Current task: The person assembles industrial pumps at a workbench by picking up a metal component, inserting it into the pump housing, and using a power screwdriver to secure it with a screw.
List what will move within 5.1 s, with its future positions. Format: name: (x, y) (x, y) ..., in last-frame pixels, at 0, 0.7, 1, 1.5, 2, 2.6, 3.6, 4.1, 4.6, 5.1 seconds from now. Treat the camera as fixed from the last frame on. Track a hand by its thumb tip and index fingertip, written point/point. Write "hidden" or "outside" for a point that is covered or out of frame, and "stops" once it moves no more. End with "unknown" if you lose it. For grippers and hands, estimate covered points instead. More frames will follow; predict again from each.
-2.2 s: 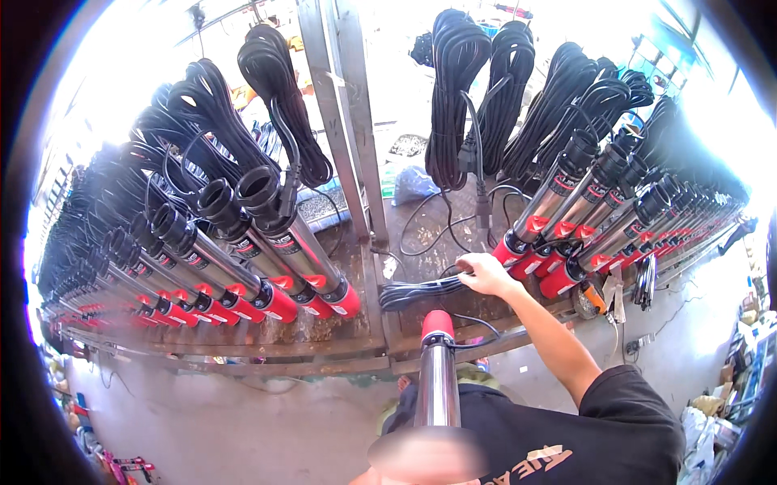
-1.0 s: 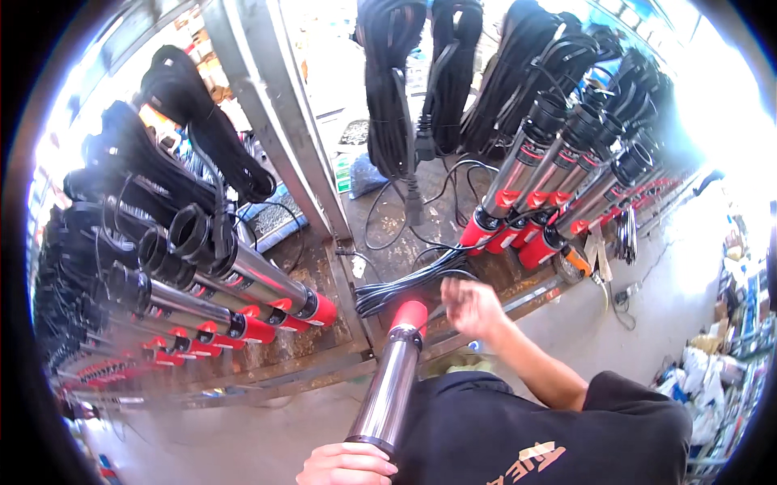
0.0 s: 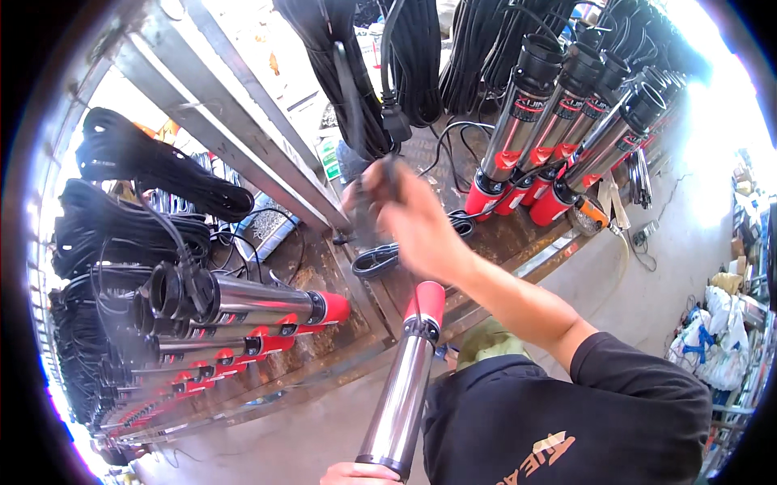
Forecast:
steel pump with red base: (404, 382) (410, 382) (387, 381) (375, 379) (434, 382) (532, 352) (533, 334) (520, 378) stops
thin metal strainer band: hidden hidden hidden hidden hidden (676, 184) (634, 186) (648, 222) (634, 282) (555, 343)
left hand: outside outside outside outside outside (620, 436)/(626, 421) (621, 438)/(615, 420) (456, 320)/(451, 308) (464, 297)/(467, 265) (452, 348)/(453, 328)
right hand: (384, 216)/(363, 206) (435, 229)/(408, 255) (403, 329)/(390, 323) (426, 290)/(421, 284) (426, 283)/(408, 303) (524, 294)/(519, 308) (620, 207)/(622, 206) (552, 284)/(551, 280) (469, 302)/(460, 288) (507, 311)/(492, 300)

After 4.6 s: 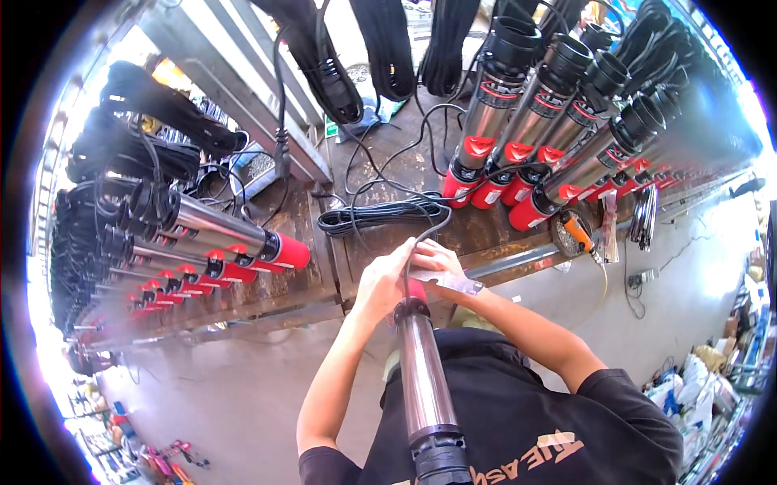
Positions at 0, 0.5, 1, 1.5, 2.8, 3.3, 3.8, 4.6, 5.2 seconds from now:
steel pump with red base: (424, 373) (424, 373) (420, 370) (418, 366) (373, 225) (392, 246) (391, 241) stops
thin metal strainer band: (447, 280) (337, 307) (346, 279) (337, 264) (385, 261) (396, 278) (387, 284) (389, 255) (397, 254)
left hand: (404, 274)/(413, 243) (383, 320)/(388, 300) (390, 345)/(401, 311) (404, 328)/(397, 306) (375, 258)/(387, 259) (403, 260)/(395, 273) (405, 270)/(399, 267) (431, 284)/(388, 269) (412, 277)/(399, 268)
right hand: (412, 280)/(405, 265) (447, 301)/(435, 286) (442, 313)/(425, 302) (452, 325)/(423, 306) (386, 269)/(385, 255) (395, 273)/(417, 261) (408, 264)/(410, 267) (402, 270)/(421, 258) (407, 264)/(413, 256)

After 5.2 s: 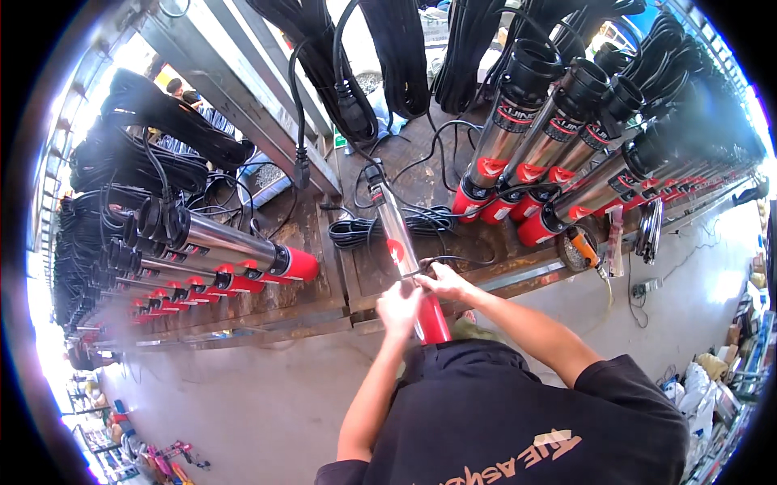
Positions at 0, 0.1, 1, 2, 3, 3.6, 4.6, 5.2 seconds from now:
orange pneumatic screwdriver: (584, 247) (584, 247) (584, 247) (584, 247) (584, 247) (584, 247) (581, 248) (600, 268)
left hand: (420, 291)/(408, 282) (415, 287)/(413, 283) (439, 276)/(405, 273) (428, 283)/(407, 275) (421, 285)/(400, 277) (421, 285)/(404, 277) (414, 285)/(398, 277) (415, 285)/(399, 277)
right hand: (416, 278)/(421, 270) (418, 278)/(421, 268) (576, 255)/(575, 253) (433, 280)/(430, 277) (455, 290)/(458, 279) (432, 281)/(430, 276) (582, 237)/(572, 238) (605, 268)/(591, 270)

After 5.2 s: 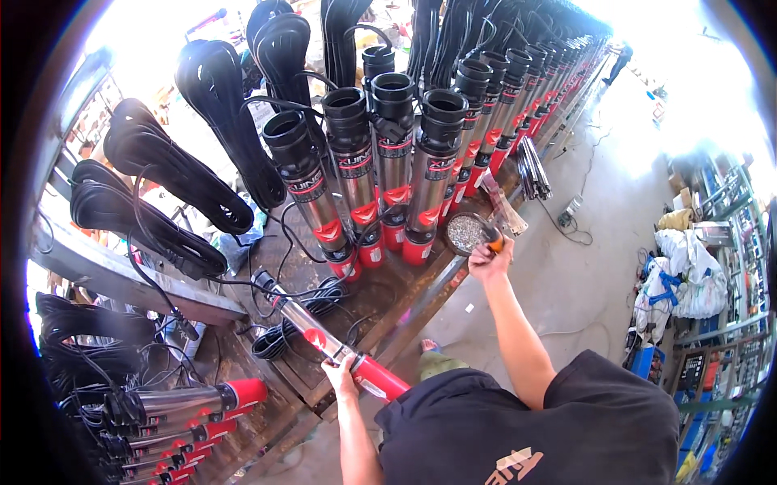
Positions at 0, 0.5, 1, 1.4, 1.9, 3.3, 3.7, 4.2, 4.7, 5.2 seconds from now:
orange pneumatic screwdriver: (493, 241) (476, 270) (371, 326) (360, 328) (356, 326) (363, 326) (364, 323) (428, 300) (556, 291) (596, 283)
left hand: (349, 355)/(334, 355) (351, 356)/(335, 355) (354, 350)/(337, 353) (356, 349)/(337, 352) (356, 349)/(335, 352) (355, 351)/(336, 354) (355, 353)/(337, 356) (340, 350)/(324, 351) (461, 238)/(464, 231) (451, 232)/(445, 227)
right hand: (503, 235)/(491, 246) (469, 261)/(467, 244) (359, 322)/(361, 313) (352, 325)/(355, 315) (348, 325)/(353, 314) (353, 332)/(354, 325) (348, 331)/(349, 323) (382, 310)/(388, 302) (506, 308)/(504, 298) (547, 309)/(544, 294)

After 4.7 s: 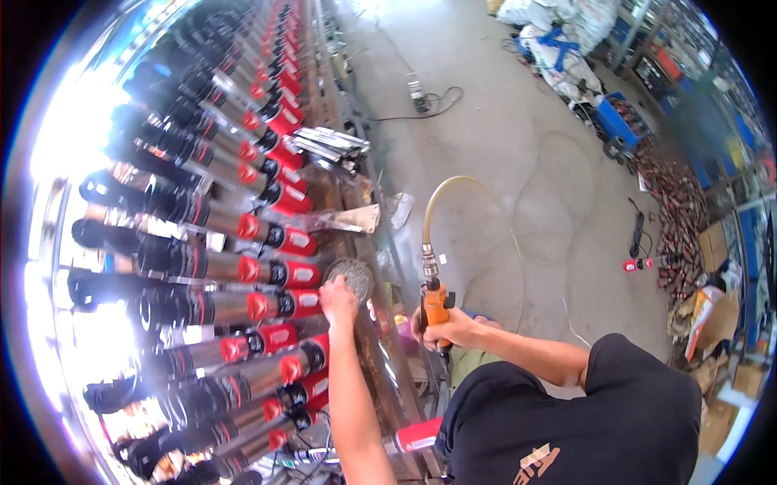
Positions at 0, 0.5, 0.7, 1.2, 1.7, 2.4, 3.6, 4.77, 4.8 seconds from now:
steel pump with red base: (386, 445) (386, 445) (386, 445) (386, 445) (386, 445) (368, 450) (368, 446) (373, 463) (373, 463)
thin metal strainer band: hidden hidden hidden hidden (393, 479) (392, 447) (394, 438) (407, 449) (407, 449)
orange pneumatic screwdriver: (435, 308) (457, 287) (446, 302) (395, 394) (388, 436) (382, 427) (379, 424) (351, 383) (350, 380)
small silver screw: hidden hidden (343, 291) (379, 425) (388, 456) (395, 442) hidden hidden hidden
left hand: (349, 288)/(345, 280) (341, 287)/(333, 290) (339, 288)/(345, 295) (351, 430)/(358, 417) (384, 463)/(381, 452) (397, 432)/(400, 438) (397, 441)/(398, 440) (413, 455)/(408, 451) (413, 457)/(407, 452)
right hand: (425, 338)/(415, 331) (450, 319)/(433, 310) (433, 337)/(418, 328) (377, 411)/(364, 401) (380, 447)/(366, 441) (380, 438)/(372, 437) (378, 438)/(374, 438) (351, 395)/(345, 394) (350, 392)/(344, 391)

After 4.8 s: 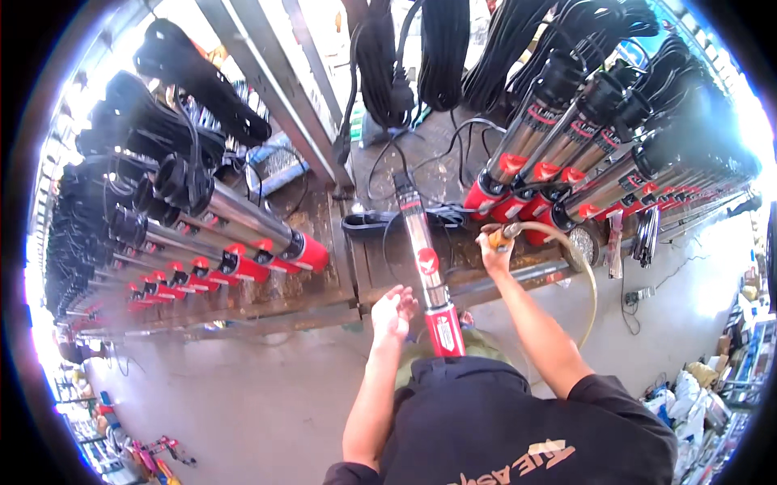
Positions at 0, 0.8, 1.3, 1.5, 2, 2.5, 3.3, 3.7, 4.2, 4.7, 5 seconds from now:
orange pneumatic screwdriver: (499, 238) (517, 243) (491, 237) (486, 231) (452, 188) (452, 172) (452, 162) (462, 161) (487, 187) (455, 171) (451, 168)
left hand: (393, 294)/(398, 287) (422, 264)/(426, 263) (422, 239)/(431, 241) (424, 233)/(433, 234) (420, 198)/(423, 198) (415, 208)/(416, 206) (402, 221)/(408, 221) (408, 208)/(415, 210) (427, 207)/(433, 207) (423, 192)/(427, 190) (424, 193)/(427, 190)
right hand: (481, 234)/(485, 228) (490, 234)/(492, 216) (461, 232)/(462, 216) (458, 225)/(458, 208) (429, 184)/(432, 176) (429, 175)/(429, 167) (427, 167)/(427, 160) (435, 162)/(438, 149) (460, 183)/(460, 171) (432, 171)/(432, 160) (429, 171)/(428, 162)

